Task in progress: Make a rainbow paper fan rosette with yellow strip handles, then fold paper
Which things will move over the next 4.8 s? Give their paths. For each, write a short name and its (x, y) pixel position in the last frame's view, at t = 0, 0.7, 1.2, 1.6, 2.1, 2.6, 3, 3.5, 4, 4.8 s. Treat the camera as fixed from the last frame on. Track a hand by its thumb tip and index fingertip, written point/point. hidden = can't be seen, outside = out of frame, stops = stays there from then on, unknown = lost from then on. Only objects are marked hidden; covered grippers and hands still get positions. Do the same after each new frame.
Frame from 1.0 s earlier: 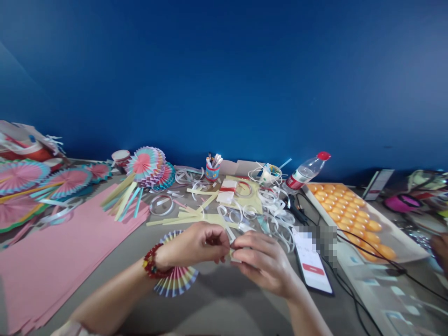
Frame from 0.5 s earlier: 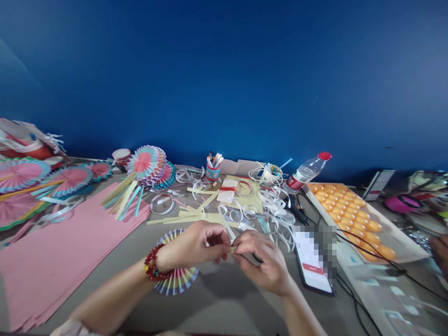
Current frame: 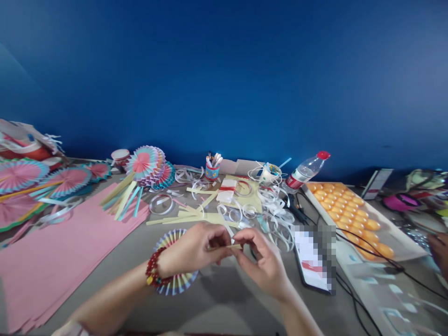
yellow paper strip: (230, 247) (230, 243) (230, 244) (226, 249) (201, 280) (208, 280) (209, 277) (207, 270) (209, 268) (209, 279)
left hand: (232, 252)/(227, 252) (232, 242)/(226, 247) (234, 238)/(226, 245) (231, 248)/(224, 257) (225, 254)/(219, 262) (221, 251)/(219, 257) (217, 248)/(216, 251) (212, 247)/(215, 246) (212, 249)/(216, 247) (211, 254)/(215, 253)
right hand: (238, 248)/(236, 242) (243, 244)/(236, 232) (240, 247)/(236, 236) (231, 242)/(233, 249) (224, 245)/(229, 255) (223, 245)/(227, 254) (219, 251)/(222, 259) (218, 249)/(218, 255) (222, 250)/(221, 255) (222, 257)/(220, 262)

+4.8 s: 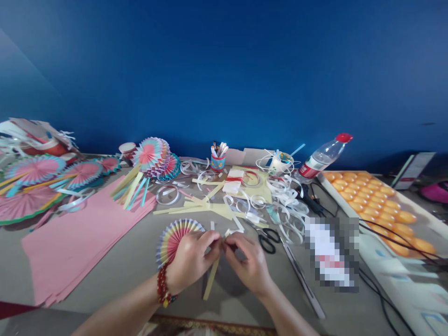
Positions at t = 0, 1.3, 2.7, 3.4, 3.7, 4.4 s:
yellow paper strip: (214, 267) (223, 264) (231, 275) (223, 243) (239, 251) (252, 248)
left hand: (216, 242)/(220, 242) (216, 240)/(219, 245) (220, 233)/(218, 237) (214, 236)/(216, 241) (208, 226)/(209, 232) (179, 190)/(181, 192)
right hand: (228, 245)/(225, 250) (230, 245)/(231, 255) (229, 240)/(228, 246) (225, 248)/(224, 254) (234, 234)/(231, 246) (241, 232)/(238, 232)

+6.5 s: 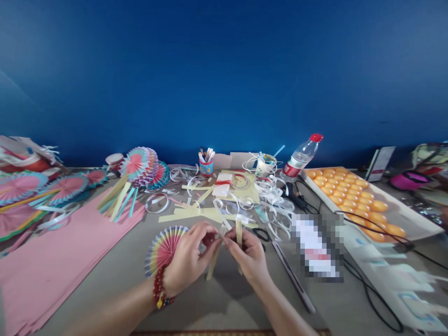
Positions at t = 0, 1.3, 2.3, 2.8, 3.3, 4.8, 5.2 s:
yellow paper strip: (216, 253) (220, 236) (219, 238) (209, 264) (208, 263) (210, 251) (216, 241)
left hand: (217, 240)/(218, 237) (215, 241)/(217, 243) (213, 243)/(217, 246) (210, 242)/(215, 246) (211, 240)/(215, 244) (209, 243)/(211, 247) (209, 243)/(214, 244)
right hand: (227, 239)/(226, 243) (227, 241)/(226, 252) stops

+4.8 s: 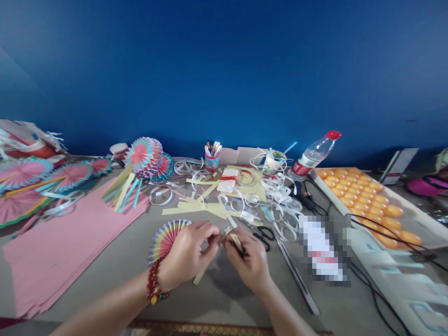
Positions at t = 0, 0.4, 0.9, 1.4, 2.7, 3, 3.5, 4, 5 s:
yellow paper strip: (237, 243) (238, 243) (239, 240) (241, 241) (249, 243) (247, 244) (245, 248) (240, 246) (241, 242)
yellow paper strip: (216, 248) (222, 238) (214, 254) (213, 258) (236, 249) (229, 252) (225, 250) (217, 253) (215, 248)
left hand: (214, 240)/(216, 244) (214, 240)/(219, 241) (214, 238)/(218, 240) (219, 232)/(222, 236) (200, 205)/(202, 190) (201, 216)/(205, 214) (229, 240)/(224, 234) (224, 236)/(222, 234) (219, 232)/(215, 235)
right hand: (228, 242)/(227, 251) (229, 241)/(228, 249) (229, 240)/(228, 248) (229, 240)/(229, 249) (235, 231)/(231, 238) (231, 233)/(225, 234) (227, 234)/(224, 235) (225, 233)/(223, 230) (242, 229)/(230, 234)

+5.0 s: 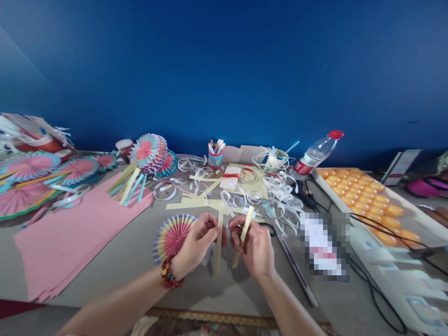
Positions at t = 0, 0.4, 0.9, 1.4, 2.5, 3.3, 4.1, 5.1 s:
yellow paper strip: (244, 235) (238, 239) (236, 235) (235, 233) (235, 234) (231, 238) stops
yellow paper strip: (219, 240) (214, 235) (218, 230) (218, 230) (219, 231) (221, 233) (222, 237) (223, 237)
right hand: (245, 223)/(234, 227) (240, 222)/(232, 226) (236, 221)/(230, 216) (237, 221)/(239, 224) (236, 223)/(236, 227) (236, 224)/(235, 226) (233, 226)/(234, 229) (233, 224)/(234, 227)

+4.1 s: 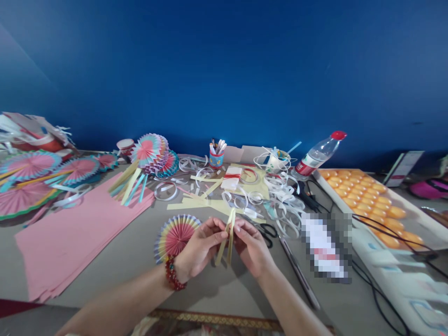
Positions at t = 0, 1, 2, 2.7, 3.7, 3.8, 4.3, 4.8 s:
yellow paper strip: (231, 237) (230, 240) (228, 238) (230, 241) (230, 241) (231, 242) (238, 244) (217, 249)
yellow paper strip: (224, 238) (225, 238) (225, 238) (226, 240) (228, 241) (229, 242) (237, 246) (217, 250)
left hand: (228, 233)/(223, 231) (228, 234)/(223, 231) (229, 234)/(223, 232) (230, 236)/(225, 233) (231, 235)/(225, 234) (232, 236)/(226, 233) (195, 230)/(199, 231) (196, 247)/(202, 240)
right hand: (235, 227)/(236, 230) (235, 226)/(236, 228) (234, 226)/(235, 228) (234, 225)/(235, 229) (233, 226)/(232, 226) (234, 226)/(234, 228) (236, 233)/(234, 233) (223, 250)/(222, 255)

